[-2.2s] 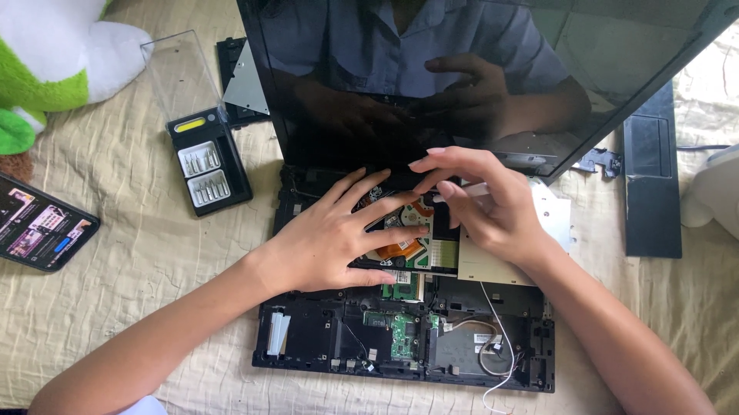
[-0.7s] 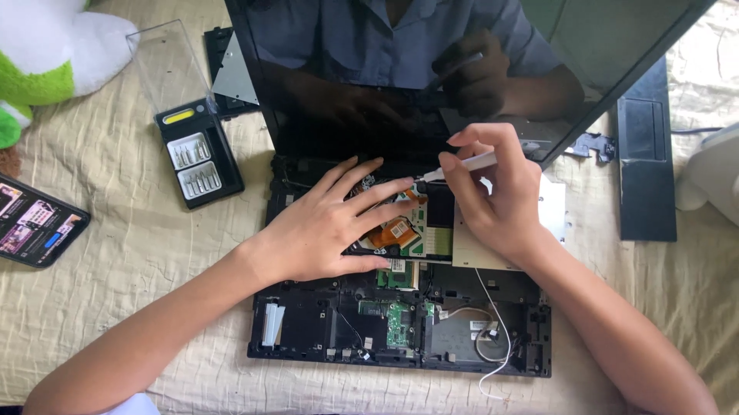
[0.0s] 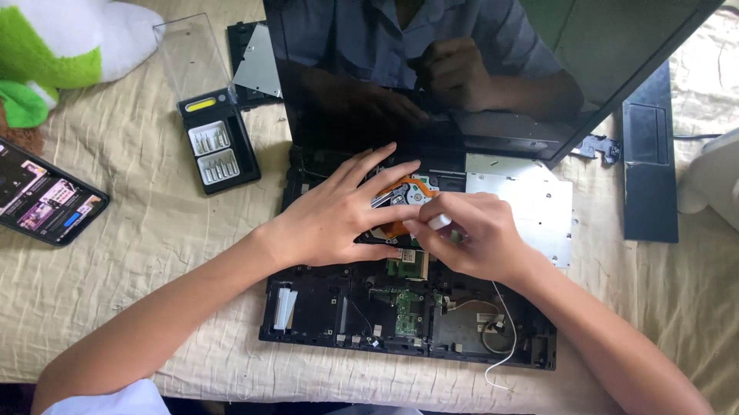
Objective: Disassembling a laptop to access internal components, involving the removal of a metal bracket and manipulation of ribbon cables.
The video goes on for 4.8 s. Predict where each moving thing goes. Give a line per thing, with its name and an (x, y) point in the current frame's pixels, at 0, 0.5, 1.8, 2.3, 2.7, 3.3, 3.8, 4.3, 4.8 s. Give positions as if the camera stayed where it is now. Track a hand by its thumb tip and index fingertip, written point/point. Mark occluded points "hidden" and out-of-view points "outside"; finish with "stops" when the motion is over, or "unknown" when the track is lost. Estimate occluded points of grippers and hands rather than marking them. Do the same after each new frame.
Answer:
left hand: (400, 257)/(426, 207) (401, 256)/(421, 207) (393, 254)/(424, 210) (397, 256)/(426, 210) (393, 254)/(425, 210) (394, 255)/(424, 210) (394, 256)/(424, 209) (394, 256)/(423, 210) (392, 247)/(404, 202)
right hand: (410, 224)/(424, 228) (405, 231)/(415, 233) (393, 252)/(401, 246) (399, 251)/(402, 238) (402, 258)/(391, 245) (408, 253)/(398, 242) (389, 247)/(399, 225) (401, 250)/(396, 237) (400, 247)/(381, 208)

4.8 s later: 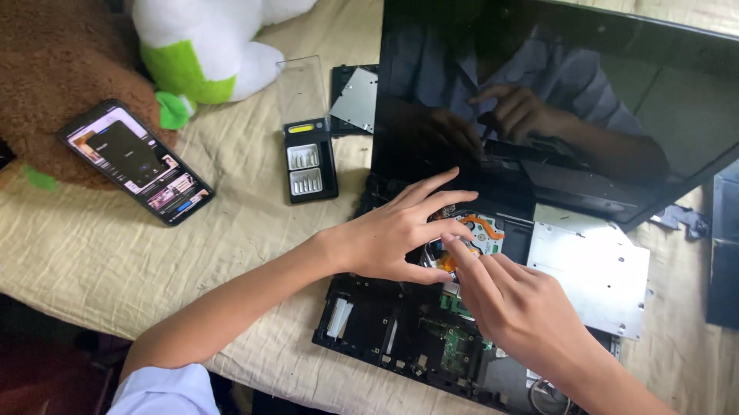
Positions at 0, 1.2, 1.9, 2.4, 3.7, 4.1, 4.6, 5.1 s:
white precision screwdriver: hidden hidden hidden (483, 180) (457, 190) (463, 182) stops
optical drive with silver casing and orange ribbon cable: (532, 261) (533, 260) (533, 260) (527, 268) (529, 254) (526, 249) (525, 246) (522, 243)
left hand: (451, 279)/(469, 238) (159, 196)/(141, 172) (444, 196)/(456, 187) (443, 224)/(438, 198) stops
right hand: (459, 281)/(448, 240) (463, 285)/(459, 251) (470, 278)/(456, 257) (471, 190)/(467, 179) (459, 172)/(453, 163) (449, 183)/(445, 160) (447, 182)/(438, 142) (447, 182)/(445, 144)

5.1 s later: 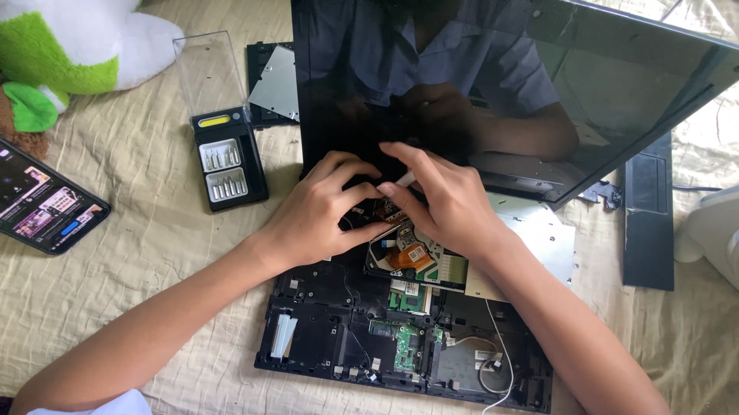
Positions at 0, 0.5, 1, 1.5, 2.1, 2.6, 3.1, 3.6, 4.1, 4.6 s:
white precision screwdriver: (403, 181) (407, 179) (455, 165) (539, 139) (521, 135) (617, 232) (606, 220) (594, 206) (579, 190) (542, 190)
optical drive with silver casing and orange ribbon cable: (468, 251) (481, 260) (481, 260) (481, 260) (481, 260) (504, 218) (571, 243) (595, 276) (639, 277) (627, 262)
partly disassembled black laptop: (424, 204) (424, 204) (425, 202) (413, 183) stops
left hand: (389, 224)/(379, 199) (379, 208)/(383, 184) (323, 61)/(285, 91) (292, 33)/(271, 79) (269, 74)/(197, 62) (407, 266)/(403, 184) (463, 285)/(452, 210) (495, 306)/(519, 216) (471, 294)/(495, 263) (465, 273)/(498, 252)
right hand: (387, 178)/(380, 137) (397, 167)/(386, 141) (443, 153)/(446, 119) (546, 114)/(534, 103) (521, 123)/(530, 129) (601, 198)/(597, 203) (633, 257)/(633, 281) (674, 296)/(683, 302) (568, 174)/(602, 214) (533, 174)/(539, 190)

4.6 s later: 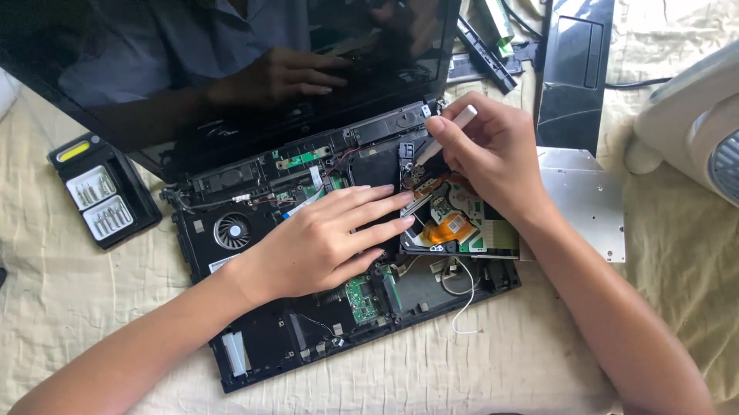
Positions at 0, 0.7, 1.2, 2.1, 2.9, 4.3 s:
white precision screwdriver: (443, 137) (440, 138) (445, 146) (440, 161) hidden hidden
right hand: (427, 122)/(443, 137) (424, 126)/(441, 137) (413, 154)/(435, 149) (413, 149)/(435, 160) (417, 160)/(410, 140) (390, 144)/(412, 136)

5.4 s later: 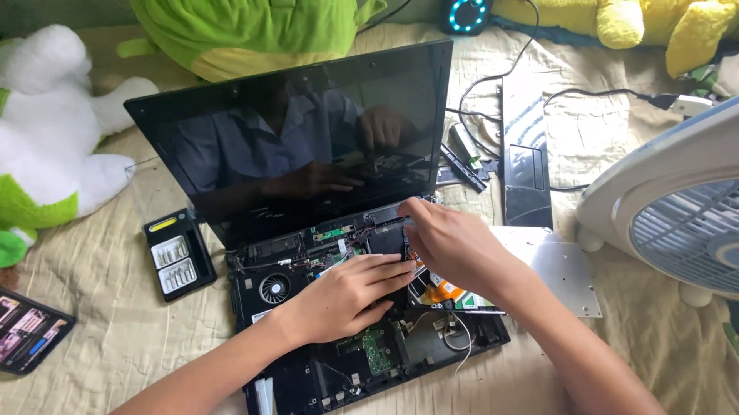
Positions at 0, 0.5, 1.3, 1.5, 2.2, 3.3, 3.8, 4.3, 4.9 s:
right hand: (411, 232)/(409, 222) (412, 233)/(413, 228) (412, 232)/(409, 227) (415, 236)/(409, 229) (413, 238)/(410, 233) (413, 241)/(411, 235) (415, 237)/(410, 227) (426, 244)/(422, 235) (431, 246)/(419, 230)

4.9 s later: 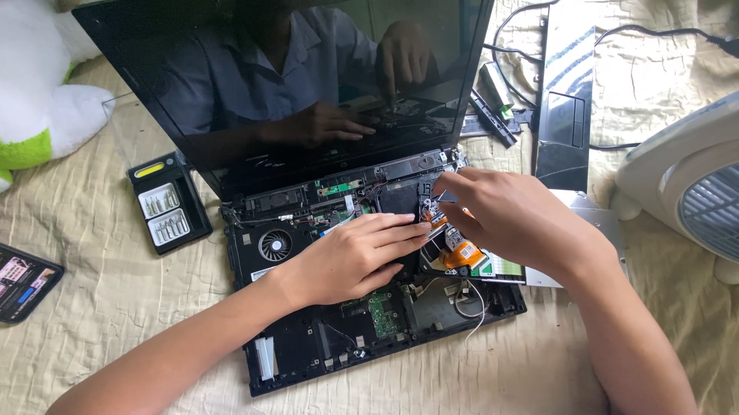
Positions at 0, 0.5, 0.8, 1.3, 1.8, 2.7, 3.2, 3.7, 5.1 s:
right hand: (451, 207)/(438, 188) (439, 205)/(465, 204) (449, 204)/(455, 209) (440, 209)/(450, 203) (433, 216)/(445, 214) (435, 214)/(443, 208) (436, 214)/(441, 208) (435, 210)/(448, 211) (432, 206)/(441, 206)

